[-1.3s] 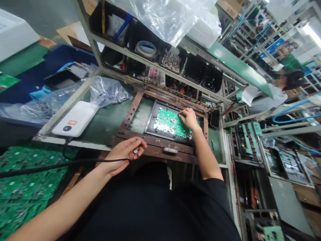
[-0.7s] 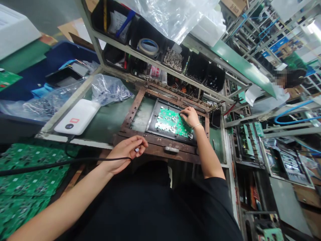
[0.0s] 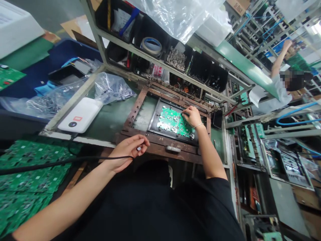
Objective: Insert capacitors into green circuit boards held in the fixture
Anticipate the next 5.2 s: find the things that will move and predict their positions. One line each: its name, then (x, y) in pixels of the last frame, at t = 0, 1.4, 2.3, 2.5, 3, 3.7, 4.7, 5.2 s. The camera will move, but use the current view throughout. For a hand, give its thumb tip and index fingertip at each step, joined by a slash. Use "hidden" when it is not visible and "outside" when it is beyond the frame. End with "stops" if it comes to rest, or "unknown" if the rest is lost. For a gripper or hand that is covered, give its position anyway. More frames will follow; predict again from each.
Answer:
small silver-topped capacitors: (139, 149) (135, 148) (134, 148) (133, 148) (134, 147) (143, 143) (147, 136) (150, 140)
left hand: (147, 140)/(148, 143) (144, 140)/(143, 142) (142, 139)/(142, 142) (141, 140)/(142, 142) (142, 140)/(143, 142) (146, 132)/(153, 134) (155, 127)/(158, 128) (162, 135)/(163, 136)
right hand: (183, 115)/(182, 114) (183, 115)/(181, 114) (183, 115)/(181, 114) (183, 115)/(181, 114) (182, 115)/(180, 114) (186, 114)/(185, 113) (174, 118)/(174, 117) (161, 138)/(158, 134)

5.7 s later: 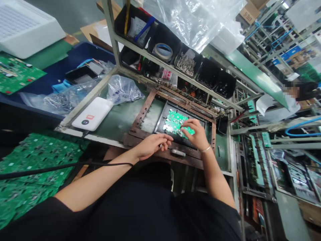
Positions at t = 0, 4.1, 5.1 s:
left hand: (169, 142)/(171, 143) (149, 153)/(151, 148) (164, 151)/(162, 149)

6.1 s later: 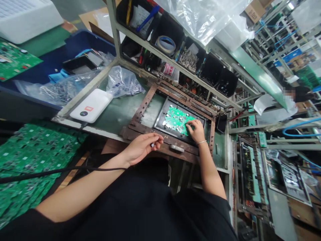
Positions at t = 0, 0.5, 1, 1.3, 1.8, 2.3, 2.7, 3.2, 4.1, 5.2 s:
left hand: (161, 138)/(162, 139) (160, 136)/(162, 138) (161, 125)/(170, 131) (159, 122)/(167, 127) (145, 118)/(156, 123) (141, 119)/(151, 124) (147, 117)/(157, 122) (158, 119)/(163, 115) (148, 117)/(156, 117) (163, 138)/(165, 137)
right hand: (187, 125)/(187, 124) (185, 126)/(185, 123) (161, 150)/(153, 145) (210, 97)/(209, 96) (204, 79)/(203, 72) unknown

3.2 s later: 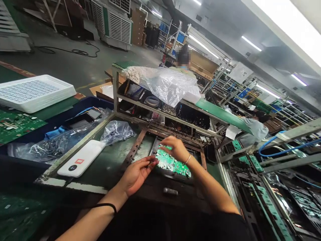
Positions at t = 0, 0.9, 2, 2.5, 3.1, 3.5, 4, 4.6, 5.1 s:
left hand: (150, 161)/(154, 157) (141, 161)/(148, 160) (156, 181)/(157, 180) (155, 178)/(155, 181) (155, 179)/(157, 180) (154, 179)/(156, 179) (154, 177)/(154, 179) (160, 182)/(158, 185) (156, 182)/(156, 184)
right hand: (161, 147)/(159, 147) (187, 118)/(187, 119) (172, 155)/(171, 156) (171, 155)/(171, 155) (170, 156)/(170, 156) (170, 156)/(169, 156) (170, 156)/(171, 154) (162, 184)/(161, 183) (169, 168)/(169, 167)

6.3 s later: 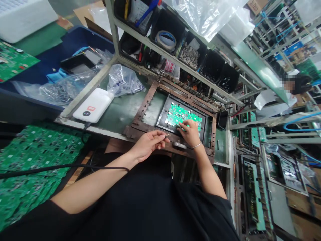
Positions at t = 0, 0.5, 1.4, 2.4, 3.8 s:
left hand: (168, 137)/(166, 137) (180, 145)/(175, 143) (180, 144)/(172, 146) (180, 142)/(176, 142) (175, 138)/(175, 139)
right hand: (179, 127)/(177, 125) (172, 145)/(173, 141) (197, 133)/(196, 133) (186, 143)/(186, 138) (197, 123)/(196, 124)

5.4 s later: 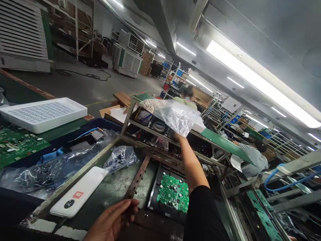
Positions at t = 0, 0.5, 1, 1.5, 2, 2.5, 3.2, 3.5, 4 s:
small metal components: hidden hidden hidden hidden (161, 211) (164, 221) (162, 217) (163, 220) (161, 220)
left hand: (132, 202)/(135, 202) (133, 201)/(137, 201) (140, 198)/(144, 198) (150, 183)/(158, 182) (164, 205)/(165, 208) (171, 221)/(171, 217) (167, 218)/(166, 218) stops

